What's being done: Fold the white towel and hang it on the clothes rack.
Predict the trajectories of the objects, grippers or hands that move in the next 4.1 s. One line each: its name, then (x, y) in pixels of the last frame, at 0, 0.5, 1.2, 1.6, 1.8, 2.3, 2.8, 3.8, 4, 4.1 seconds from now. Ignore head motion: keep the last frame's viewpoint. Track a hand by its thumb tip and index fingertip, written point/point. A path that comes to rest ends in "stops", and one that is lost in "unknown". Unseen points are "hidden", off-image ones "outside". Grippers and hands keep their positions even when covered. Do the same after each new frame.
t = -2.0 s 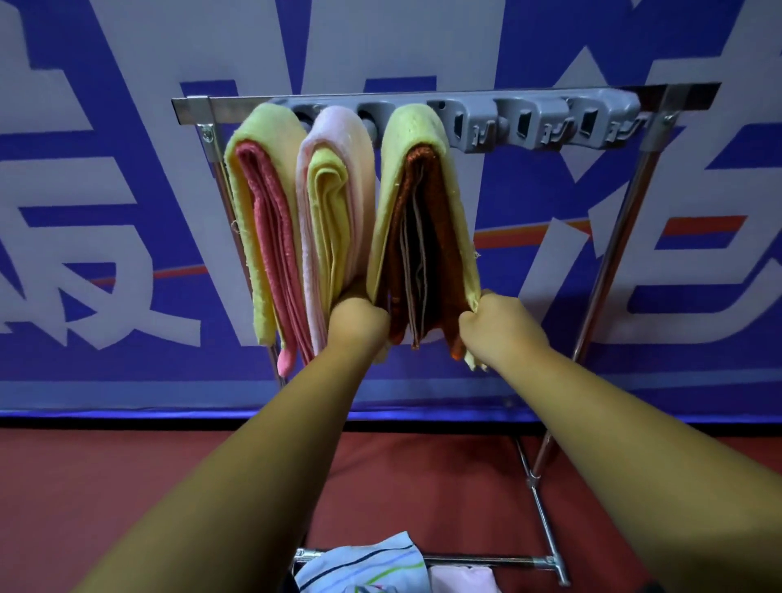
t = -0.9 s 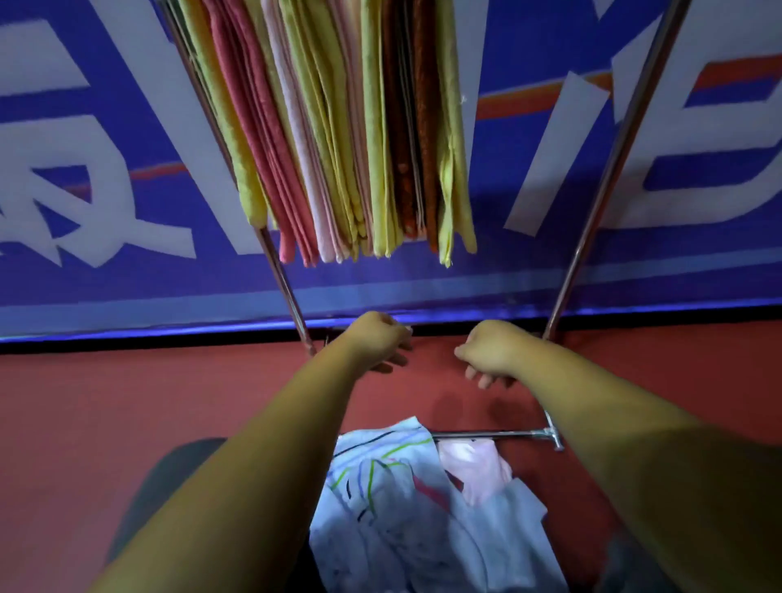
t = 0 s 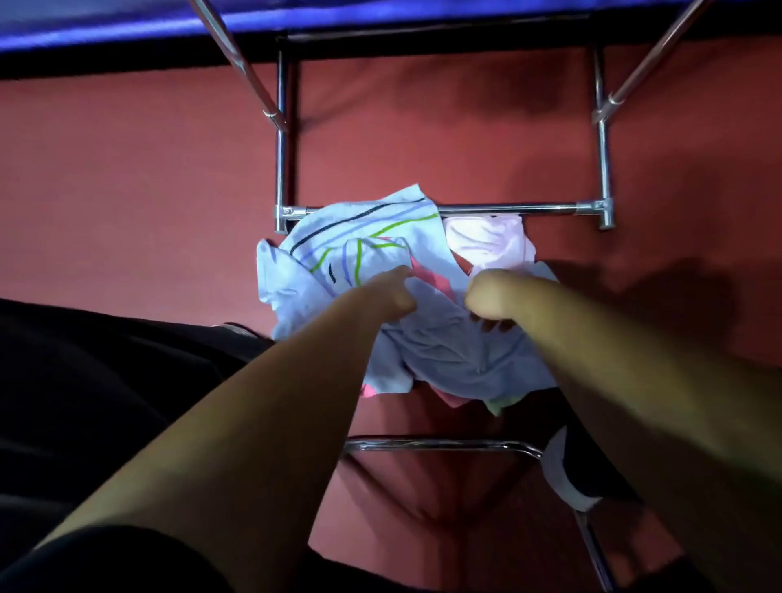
bluish-white striped towel: (442, 336) (433, 329) (484, 258) (519, 289) hidden hidden hidden hidden hidden hidden
left hand: (412, 306)/(414, 278) (414, 295)/(413, 285) (409, 233)/(404, 221) (453, 162)/(466, 144) (537, 3)/outside unknown
right hand: (473, 309)/(473, 308) (451, 322)/(451, 307) (495, 176)/(497, 183) (531, 66)/(538, 61) outside unknown

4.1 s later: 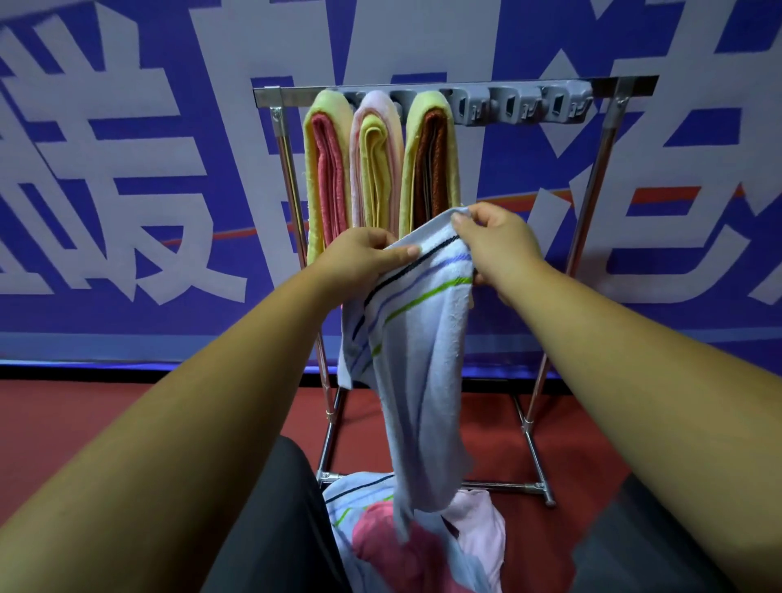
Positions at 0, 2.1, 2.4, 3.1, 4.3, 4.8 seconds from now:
bluish-white striped towel: (422, 361) (449, 375) (452, 363) (430, 355) (452, 294) (433, 301)
right hand: (453, 213)/(448, 226) (454, 245)/(441, 260) (440, 259)/(429, 255) (464, 216)/(442, 216) (523, 140)/(509, 132) (472, 143)/(465, 136)

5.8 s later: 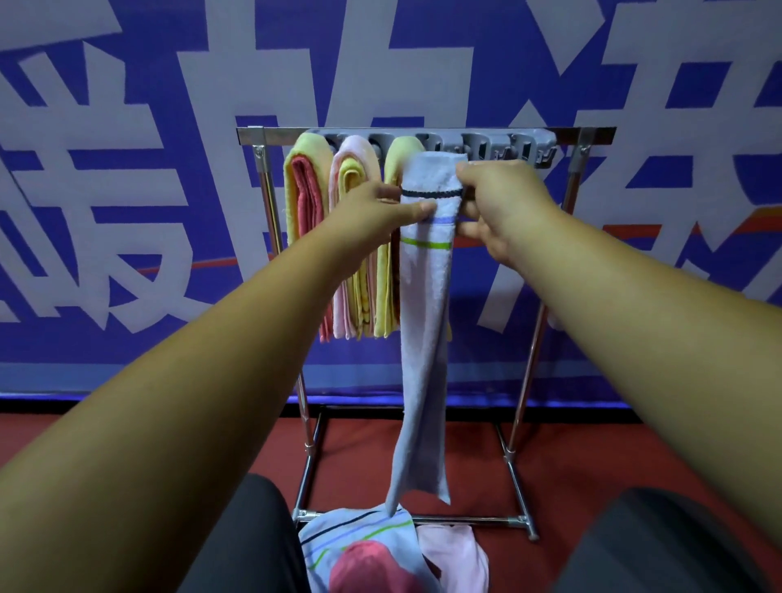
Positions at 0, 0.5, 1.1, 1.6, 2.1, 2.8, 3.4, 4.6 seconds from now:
bluish-white striped towel: (424, 330) (441, 342) (450, 292) (456, 308) (471, 241) (488, 238) (481, 167) (455, 187)
left hand: (433, 207)/(420, 202) (443, 231)/(453, 223) (434, 177)/(434, 185) (441, 226)/(439, 267) (461, 280)/(457, 282) (475, 224)/(482, 224) (451, 156)/(453, 164) (451, 211)/(442, 200)
right hand: (458, 177)/(446, 174) (510, 166)/(480, 184) (452, 263)/(444, 256) (479, 255)/(472, 254) (493, 256)/(493, 237) (498, 267)/(513, 286) (522, 185)/(514, 193) (474, 215)/(479, 225)

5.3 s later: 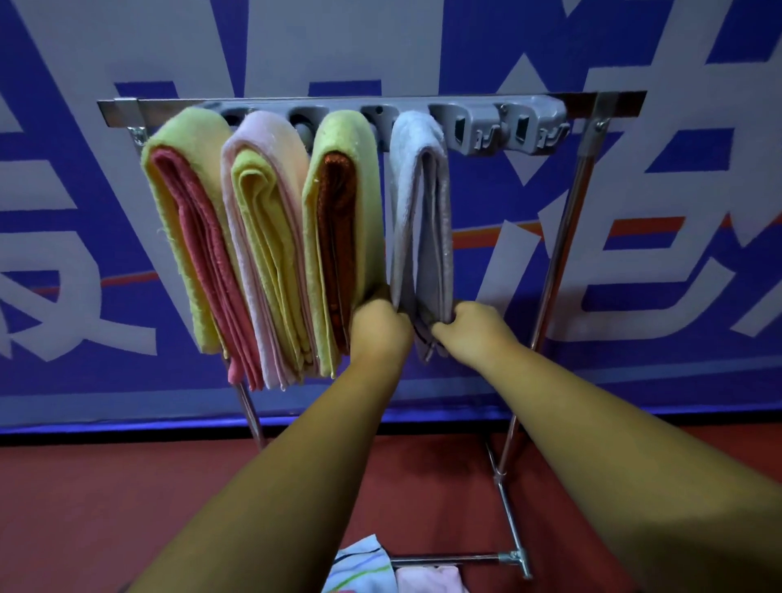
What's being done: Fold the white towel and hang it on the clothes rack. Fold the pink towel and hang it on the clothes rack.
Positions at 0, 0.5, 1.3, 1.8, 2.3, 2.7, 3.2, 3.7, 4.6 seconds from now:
bluish-white striped towel: (419, 220) (387, 437) stops
left hand: (395, 315)/(397, 312) (397, 421)/(399, 412) unknown
right hand: (435, 322)/(436, 323) (444, 424)/(445, 410) outside outside outside (400, 538)/(403, 545) (402, 514)/(398, 503) (431, 494)/(411, 486) (410, 512)/(403, 523)

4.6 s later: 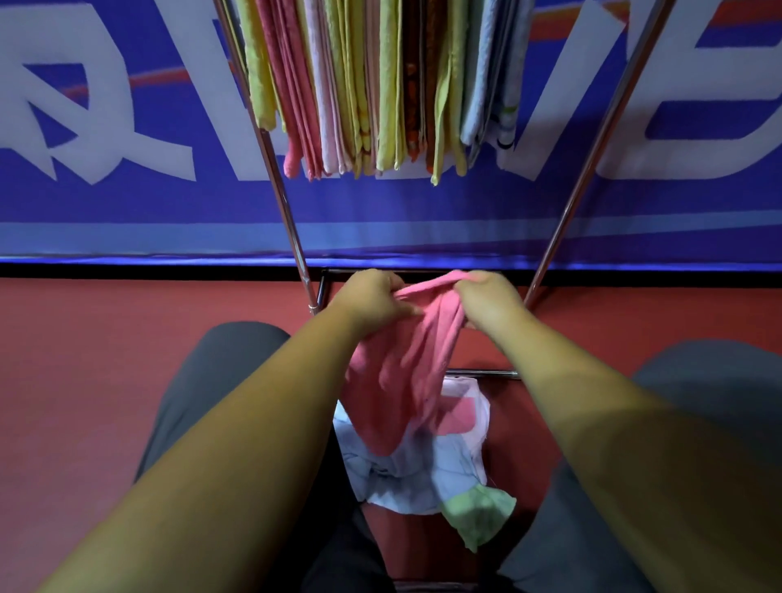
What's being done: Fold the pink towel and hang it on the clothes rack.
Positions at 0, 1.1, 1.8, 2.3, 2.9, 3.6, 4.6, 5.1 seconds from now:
pink towel: (401, 361) (423, 338) (415, 341) (418, 343) (439, 322) (430, 325) (431, 321) (425, 320)
left hand: (418, 311)/(398, 308) (415, 290)/(409, 267) (420, 290)/(415, 284) (425, 280)/(414, 281) (432, 306)/(417, 304) (383, 298)/(376, 296) (397, 259)/(405, 253) (400, 282)/(424, 263)
right hand: (457, 290)/(449, 300) (442, 286)/(444, 285) (429, 282)/(433, 280) (427, 279)/(423, 278) (484, 235)/(470, 251) (463, 246)/(459, 255) (433, 262)/(426, 265) (436, 257)/(426, 258)

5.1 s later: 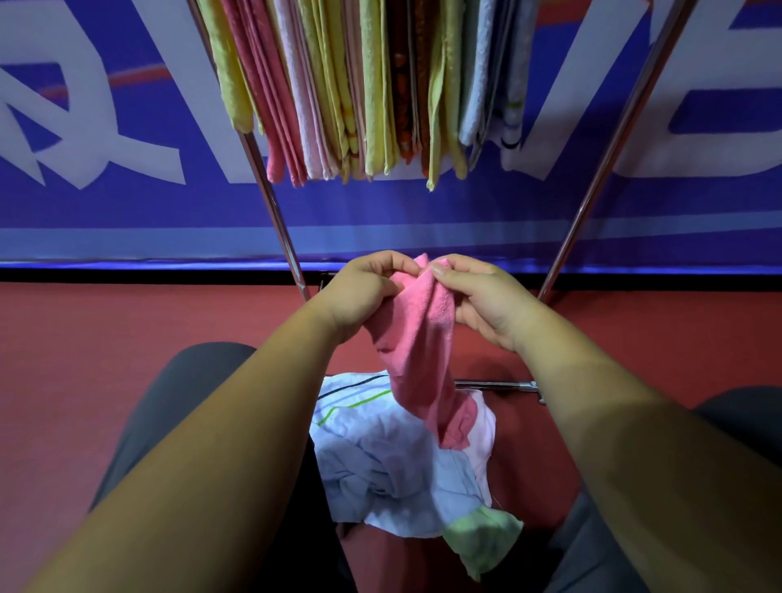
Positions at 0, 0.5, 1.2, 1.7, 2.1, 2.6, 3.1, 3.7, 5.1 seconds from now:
pink towel: (419, 342) (420, 336) (437, 340) (451, 331) (464, 289) (461, 164) (456, 135) (454, 156) (433, 250)
left hand: (392, 297)/(418, 278) (395, 294)/(400, 277) (398, 288)/(404, 286) (429, 274)/(392, 306) (421, 123)/(384, 114) outside outside outside outside
right hand: (431, 272)/(421, 273) (443, 266)/(430, 263) (450, 256)/(441, 253) (481, 210)/(470, 202) (558, 69)/(549, 54) outside outside outside outside

